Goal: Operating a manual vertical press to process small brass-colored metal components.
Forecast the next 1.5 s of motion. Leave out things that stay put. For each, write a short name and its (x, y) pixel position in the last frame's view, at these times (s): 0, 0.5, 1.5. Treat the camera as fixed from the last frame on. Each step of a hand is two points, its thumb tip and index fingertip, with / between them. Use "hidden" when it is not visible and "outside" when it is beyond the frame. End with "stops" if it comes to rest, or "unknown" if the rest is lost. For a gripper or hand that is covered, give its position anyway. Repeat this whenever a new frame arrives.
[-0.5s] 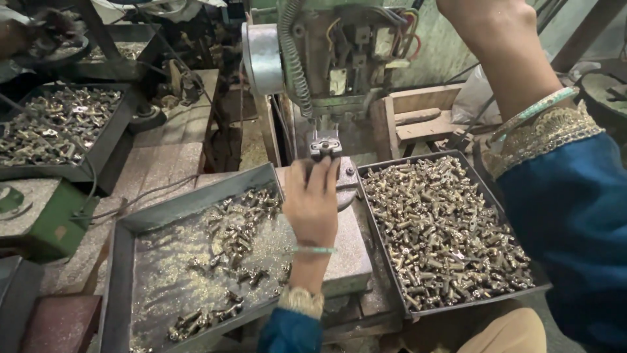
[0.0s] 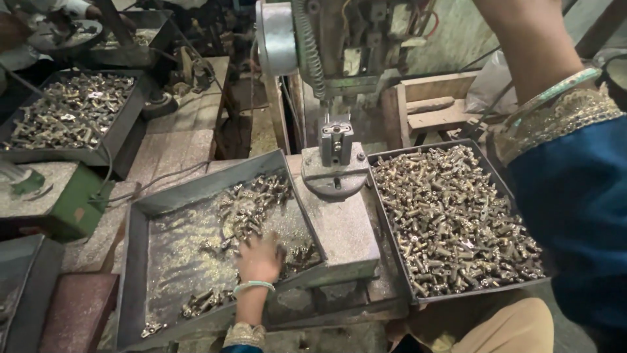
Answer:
left hand: (277, 251)/(267, 229) (271, 261)/(269, 251) (266, 262)/(263, 257)

